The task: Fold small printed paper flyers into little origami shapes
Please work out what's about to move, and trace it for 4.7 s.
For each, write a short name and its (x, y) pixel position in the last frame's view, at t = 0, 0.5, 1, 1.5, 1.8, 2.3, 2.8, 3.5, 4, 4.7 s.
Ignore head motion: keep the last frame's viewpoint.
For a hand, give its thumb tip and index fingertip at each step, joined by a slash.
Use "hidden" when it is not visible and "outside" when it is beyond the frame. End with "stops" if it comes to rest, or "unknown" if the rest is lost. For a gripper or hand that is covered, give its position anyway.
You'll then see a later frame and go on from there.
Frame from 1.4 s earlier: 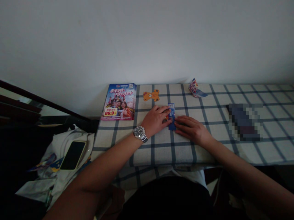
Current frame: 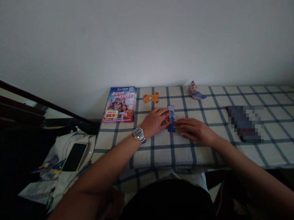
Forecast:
blue folded paper flyer: (171, 119) (169, 118) (170, 118) (170, 118) (170, 118) (169, 117) (165, 116) (165, 115) (166, 110) (168, 110)
left hand: (171, 123)/(171, 114) (168, 121)/(170, 113) (167, 125)/(173, 122) (168, 125)/(174, 122) (170, 126)/(174, 122) (171, 126)/(173, 119) (168, 124)/(168, 119) (165, 118)/(165, 115) (162, 113)/(163, 113) (165, 113)/(167, 114)
right hand: (182, 134)/(175, 129) (175, 117)/(171, 115) (176, 115)/(171, 114) (176, 107)/(171, 107) (175, 109)/(171, 107) (175, 110)/(172, 105) (172, 117)/(168, 114) (171, 117)/(168, 115) (170, 113)/(174, 105) (169, 114)/(169, 103)

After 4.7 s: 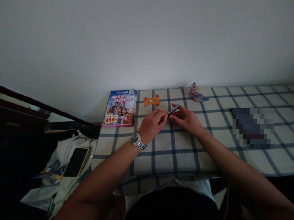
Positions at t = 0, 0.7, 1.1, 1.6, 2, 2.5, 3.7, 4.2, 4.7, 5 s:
left hand: (166, 117)/(168, 117) (165, 119)/(168, 117) (163, 116)/(165, 115) (164, 115)/(165, 113) (165, 120)/(167, 117) (161, 118)/(164, 116) (167, 119)/(167, 109) (168, 118)/(167, 114) (166, 119)/(169, 112) (162, 116)/(168, 108)
right hand: (170, 118)/(170, 105) (170, 119)/(169, 108) (170, 117)/(175, 111) (172, 121)/(166, 116) (171, 121)/(168, 120) (172, 121)/(168, 121) (174, 120)/(172, 117) (173, 121)/(172, 120) (172, 121)/(169, 118) (174, 120)/(172, 119)

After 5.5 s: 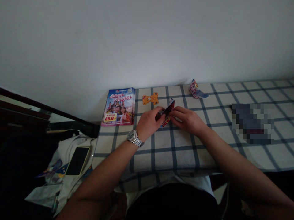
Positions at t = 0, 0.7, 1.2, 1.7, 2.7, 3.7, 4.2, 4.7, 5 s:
blue folded paper flyer: (168, 112) (167, 115) (167, 116) (168, 115) (168, 115) (168, 115) (167, 121) (170, 121) (171, 122)
left hand: (164, 115)/(165, 111) (161, 113)/(163, 112) (161, 115)/(164, 113) (163, 115)/(165, 111) (162, 115)/(165, 111) (164, 116)/(162, 109) (163, 111)/(162, 116) (164, 114)/(161, 118) (167, 116)/(166, 117)
right hand: (172, 119)/(169, 118) (172, 120)/(169, 119) (174, 118)/(170, 117) (175, 115)/(177, 108) (178, 112)/(173, 109) (175, 114)/(173, 111) (174, 117)/(171, 115) (174, 114)/(174, 110) (173, 116)/(171, 113)

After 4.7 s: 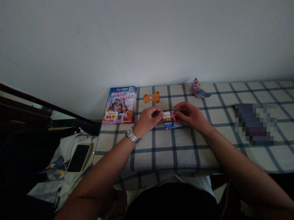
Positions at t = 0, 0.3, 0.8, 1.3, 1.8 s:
blue folded paper flyer: (171, 120) (172, 121) (171, 119) (168, 113) (170, 115)
right hand: (175, 114)/(175, 109) (174, 115)/(173, 112) (176, 111)/(174, 107) (176, 113)/(177, 103) (176, 113)/(176, 105)

